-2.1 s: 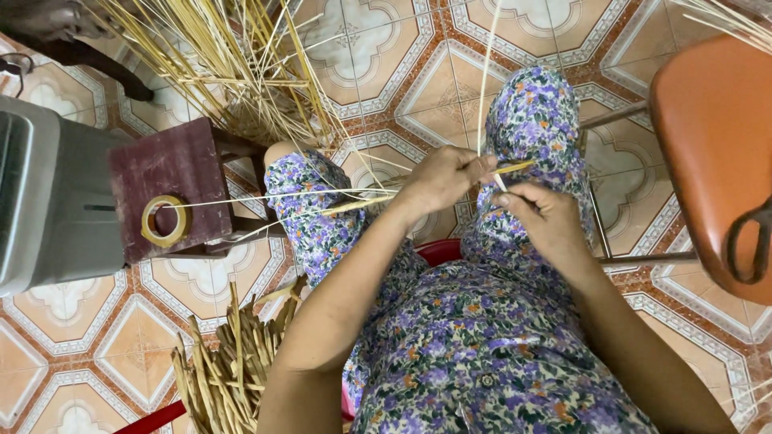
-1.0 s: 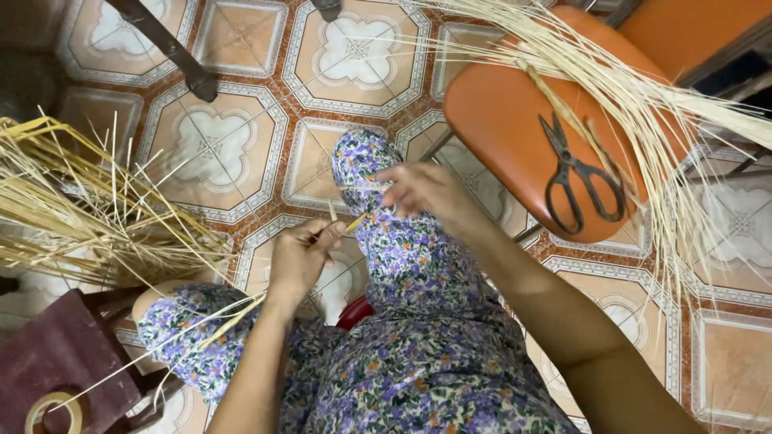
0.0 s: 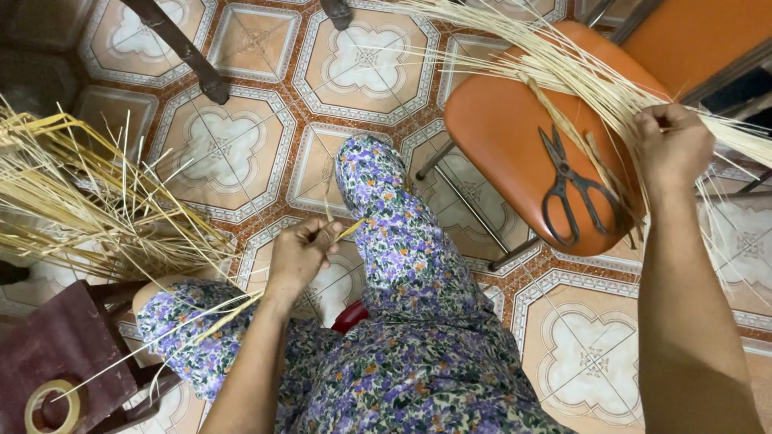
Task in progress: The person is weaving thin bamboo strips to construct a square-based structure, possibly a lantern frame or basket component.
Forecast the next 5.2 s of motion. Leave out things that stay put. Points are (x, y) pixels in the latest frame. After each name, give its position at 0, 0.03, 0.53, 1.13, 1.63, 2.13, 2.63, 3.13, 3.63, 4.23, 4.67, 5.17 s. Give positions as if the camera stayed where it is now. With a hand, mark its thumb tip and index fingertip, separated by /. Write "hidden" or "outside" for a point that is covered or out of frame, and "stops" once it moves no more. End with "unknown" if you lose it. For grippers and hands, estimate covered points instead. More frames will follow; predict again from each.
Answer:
rectangular yellow frame with thin bamboo ribs: (280, 283) (280, 283) (274, 286) (288, 281) (301, 281) (300, 275) (286, 263) (286, 260) (288, 259) (296, 256) (293, 257) (280, 267)
long thin pale bamboo strip: (637, 116) (645, 114) (647, 16) outside outside (346, 132) (318, 211) (298, 211) (282, 246) (278, 236) (277, 236) (259, 233)
left hand: (339, 227)/(342, 238) (339, 227)/(341, 238) (336, 236)/(340, 234) (338, 239)/(342, 234) (352, 238)/(355, 238) (349, 235)/(348, 230) (344, 220)/(339, 218) (343, 220)/(337, 214) (346, 210)/(337, 207) (350, 225)/(348, 214) (347, 230)/(349, 215) (348, 218)/(344, 220)

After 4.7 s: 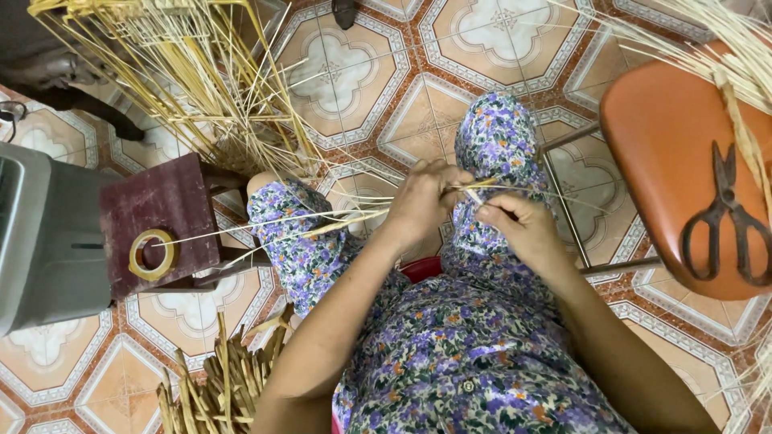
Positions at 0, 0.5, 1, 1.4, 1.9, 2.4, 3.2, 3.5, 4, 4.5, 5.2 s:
rectangular yellow frame with thin bamboo ribs: (401, 207) (391, 212) (391, 213) (382, 212) (385, 217) (396, 223) (389, 221) stops
long thin pale bamboo strip: (392, 182) (384, 173) (382, 181) (372, 177) (375, 168) (369, 168) (360, 166) stops
flat tan dried fiber strip: (745, 139) (745, 139) (745, 139) outside outside (736, 162) (550, 195) (560, 188) (560, 193) (553, 188) (558, 184)
left hand: (462, 199)/(469, 185) (471, 187)/(464, 188) (466, 185)/(460, 199) (462, 186)/(464, 190) (468, 195)/(470, 191) (454, 209)/(478, 184) (477, 204)/(481, 193) (474, 199)/(479, 194) (476, 208)/(485, 199) (479, 202)/(476, 190) (470, 218)/(484, 196)
right hand: (482, 213)/(478, 213) (561, 172)/(543, 168) outside (718, 137)/(739, 134) outside unknown

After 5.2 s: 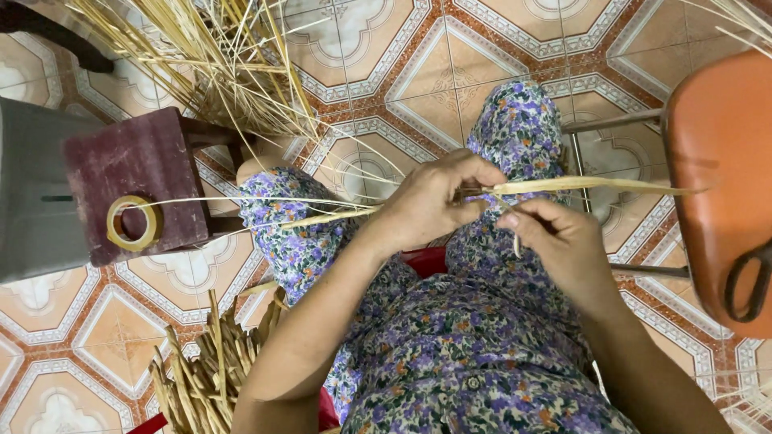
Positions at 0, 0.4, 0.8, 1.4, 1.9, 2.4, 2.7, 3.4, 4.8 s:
long thin pale bamboo strip: (364, 147) (367, 149) (368, 149) (368, 144) (368, 147) (370, 142) (371, 141) (376, 140) (444, 67)
flat tan dried fiber strip: (591, 183) (586, 182) (537, 145) (558, 149) (493, 196) (534, 210) (524, 146) (519, 165) (535, 167)
left hand: (483, 205)/(499, 181) (498, 183)/(501, 182) (495, 179)/(490, 167) (499, 196)/(503, 181) (497, 188)/(499, 185) (496, 193)/(510, 179) (490, 200)/(503, 180) (509, 182)/(491, 187) (493, 161)/(491, 162)
right hand: (509, 222)/(503, 218) (553, 187)/(557, 164) (520, 162)/(514, 144) (511, 147)/(507, 151) (486, 227)/(485, 204) (548, 216)/(535, 228) (533, 135)/(539, 139) (538, 191)/(529, 185) (554, 158)/(541, 167)

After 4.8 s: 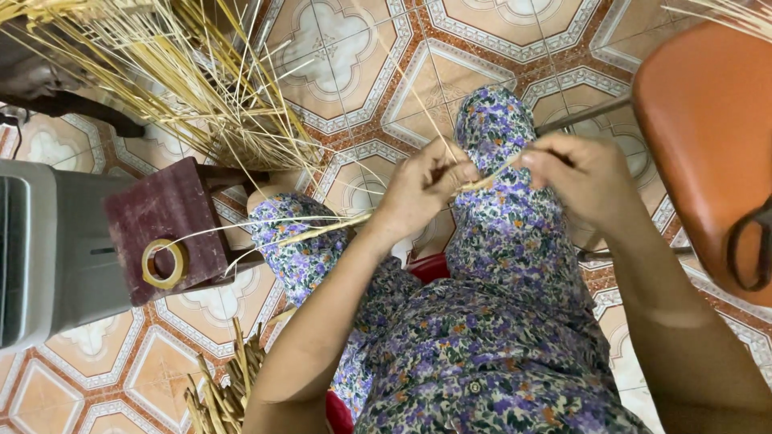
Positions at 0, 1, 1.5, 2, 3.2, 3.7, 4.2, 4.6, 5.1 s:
rectangular yellow frame with thin bamboo ribs: (379, 213) (380, 212) (385, 211) (391, 200) (388, 206) (386, 208) stops
long thin pale bamboo strip: (404, 80) (391, 103) (381, 127) (544, 80) (607, 92) (609, 100) (623, 90) (618, 103) (619, 104)
flat tan dried fiber strip: (509, 164) (487, 192) (515, 167) (483, 164) (524, 170) (525, 164) (530, 179) (511, 191) (486, 173)
left hand: (466, 163)/(465, 165) (477, 180)/(461, 175) (480, 187)/(470, 175) (487, 174)/(484, 163) (474, 180)/(472, 168) (476, 185)/(475, 174) (469, 184)/(470, 175) (470, 182)/(472, 173) (476, 186)/(473, 162)
right hand: (527, 152)/(517, 162) (487, 206)/(475, 202) (530, 154)/(520, 162) (494, 156)/(494, 156) (561, 161)/(549, 163) (584, 177)/(567, 138) (585, 171)/(580, 163) (536, 159)/(529, 162) (493, 160)/(486, 154)

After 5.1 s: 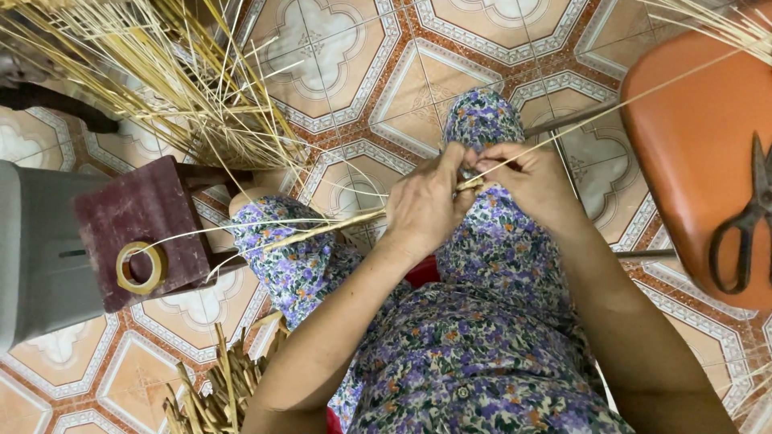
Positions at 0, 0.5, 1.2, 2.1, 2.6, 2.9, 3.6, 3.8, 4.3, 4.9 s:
long thin pale bamboo strip: (603, 115) (607, 111) (611, 119) (618, 108) (598, 106) (610, 103) (585, 105) (563, 77) (573, 61) (505, 125)
flat tan dried fiber strip: (475, 180) (478, 189) (483, 197) (496, 193) (503, 160) (507, 161) (501, 142) (488, 133) (483, 129) (491, 155)
left hand: (466, 192)/(462, 168) (475, 203)/(467, 193) (466, 200)/(460, 204) (476, 191)/(488, 170) (471, 197)/(485, 167) (494, 187)/(487, 182) (485, 166)/(475, 172) (482, 162)/(472, 174) (477, 158)/(467, 176) (459, 143)/(451, 179)
right hand: (483, 166)/(476, 160) (501, 190)/(493, 193) (500, 204)/(492, 207) (571, 212)/(561, 238) (571, 100)/(571, 118) (580, 107)/(569, 120) outside outside outside (613, 162)/(602, 149)

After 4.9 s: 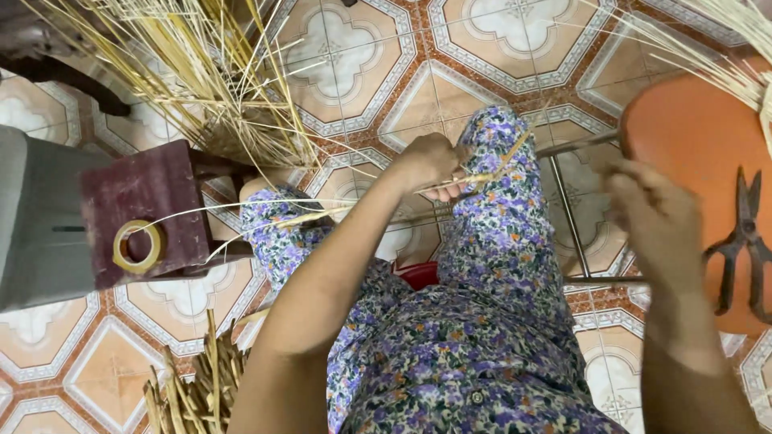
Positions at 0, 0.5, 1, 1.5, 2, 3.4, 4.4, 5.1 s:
rectangular yellow frame with thin bamboo ribs: (386, 199) (391, 208) (395, 235) (400, 250) (395, 251) (396, 177) (396, 132) (423, 117)
long thin pale bamboo strip: (521, 135) (435, 103) (347, 157) (346, 156) (357, 160) (383, 160) (385, 132) (425, 110)
flat tan dried fiber strip: (504, 163) (488, 193) (497, 240) (499, 271) (496, 285) (484, 318) (514, 324) hidden
left hand: (475, 146)/(462, 181) (381, 149)/(362, 159) (337, 214)/(318, 216) (328, 221)/(304, 223) (388, 210)/(387, 195) (406, 186)/(417, 202) (406, 168)/(402, 175) (424, 182)/(413, 154)
right hand: (621, 182)/(611, 169) (451, 193)/(463, 208) (418, 235)/(426, 245) (420, 245)/(413, 244) (389, 265)/(393, 267) (395, 230)/(395, 213) (631, 228)/(611, 219) (417, 160)/(408, 164)

